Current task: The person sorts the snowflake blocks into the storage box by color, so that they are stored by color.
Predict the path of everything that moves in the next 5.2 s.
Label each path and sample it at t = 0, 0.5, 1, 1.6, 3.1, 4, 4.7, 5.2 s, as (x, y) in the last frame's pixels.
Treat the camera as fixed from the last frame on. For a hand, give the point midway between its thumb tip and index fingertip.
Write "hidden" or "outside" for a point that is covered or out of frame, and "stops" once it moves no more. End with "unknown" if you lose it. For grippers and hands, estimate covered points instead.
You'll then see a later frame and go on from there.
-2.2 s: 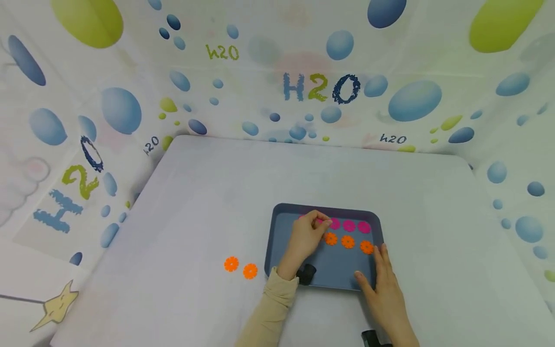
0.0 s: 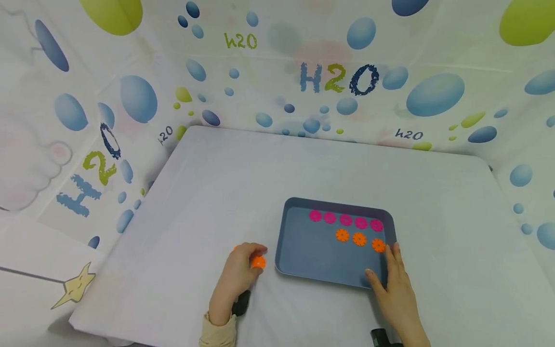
orange snowflake block: (258, 262) (260, 261) (293, 217) (328, 218) (328, 233) stops
left hand: (256, 261) (262, 261) (291, 217) (320, 217) (284, 213) (236, 230) (240, 253) (243, 264)

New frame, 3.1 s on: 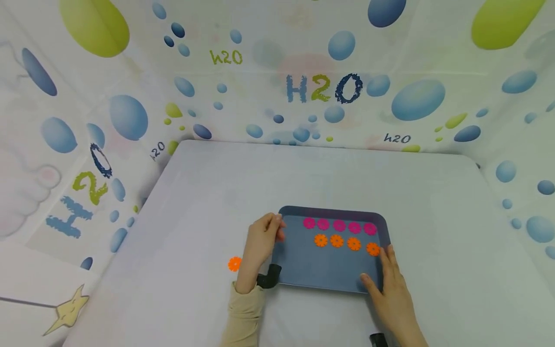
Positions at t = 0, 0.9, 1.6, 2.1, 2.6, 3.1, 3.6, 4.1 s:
orange snowflake block: (235, 264) (235, 264) (239, 271) (238, 272) (259, 235) (296, 221) (305, 236) hidden
left hand: (276, 222) (230, 240) (235, 264) (237, 275) (258, 237) (289, 219) (292, 227) unknown

